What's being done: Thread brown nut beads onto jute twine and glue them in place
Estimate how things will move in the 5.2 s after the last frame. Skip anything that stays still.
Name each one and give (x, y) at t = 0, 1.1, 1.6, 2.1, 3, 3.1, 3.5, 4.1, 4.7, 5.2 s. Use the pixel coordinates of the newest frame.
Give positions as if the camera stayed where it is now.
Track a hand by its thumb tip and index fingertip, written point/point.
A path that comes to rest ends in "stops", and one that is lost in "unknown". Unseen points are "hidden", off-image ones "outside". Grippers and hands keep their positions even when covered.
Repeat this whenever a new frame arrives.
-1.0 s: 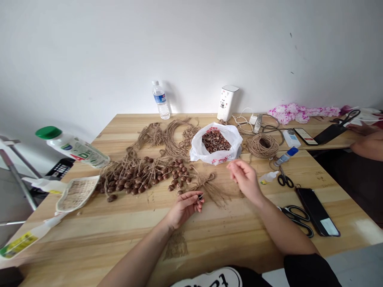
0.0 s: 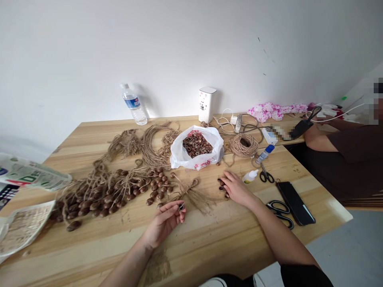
brown nut shell half: hidden hidden hidden hidden (186, 201) (184, 202) (184, 201) (183, 203) (180, 207) (180, 207)
right hand: (226, 184)/(220, 179) (238, 178)/(231, 178) (224, 181)/(220, 180) (221, 177)/(221, 180) (188, 202)/(186, 200) (188, 205)/(184, 207) (188, 204)/(186, 205) (188, 207)/(182, 208) (184, 211)/(177, 211) (184, 211)/(179, 212)

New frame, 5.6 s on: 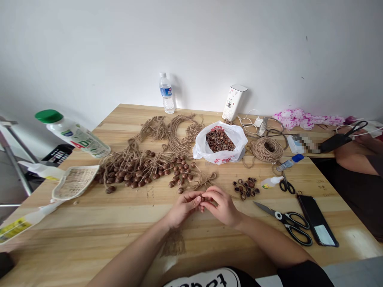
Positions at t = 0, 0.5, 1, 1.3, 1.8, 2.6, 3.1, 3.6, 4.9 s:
right hand: (204, 201)/(201, 198) (202, 202)/(201, 199) (204, 202)/(203, 200) (205, 201)/(203, 198) (240, 167)/(239, 168) (235, 179)/(231, 179) (211, 200)/(209, 194) (240, 182)/(236, 182) (212, 199)/(205, 197)

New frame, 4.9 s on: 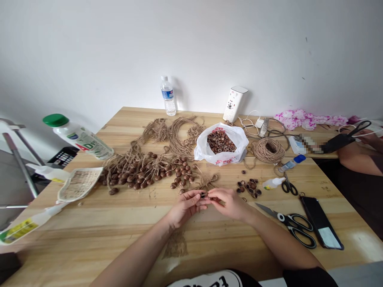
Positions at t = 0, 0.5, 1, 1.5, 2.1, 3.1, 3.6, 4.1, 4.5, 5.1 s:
brown nut shell half: (211, 199) (211, 199) (210, 199) (211, 199) (207, 200) (205, 200) (202, 198) hidden hidden hidden
left hand: (200, 196)/(205, 193) (201, 197)/(205, 193) (201, 198)/(205, 193) (200, 198)/(205, 192) (203, 202)/(206, 195) (204, 203)/(210, 201) (199, 195)/(204, 201) (196, 194)/(200, 196) stops
right hand: (213, 200)/(207, 199) (212, 201)/(207, 200) (213, 199)/(208, 201) (212, 201)/(210, 201) (209, 202)/(203, 199) (206, 202)/(203, 203) (206, 198)/(200, 197) (212, 189)/(207, 191) stops

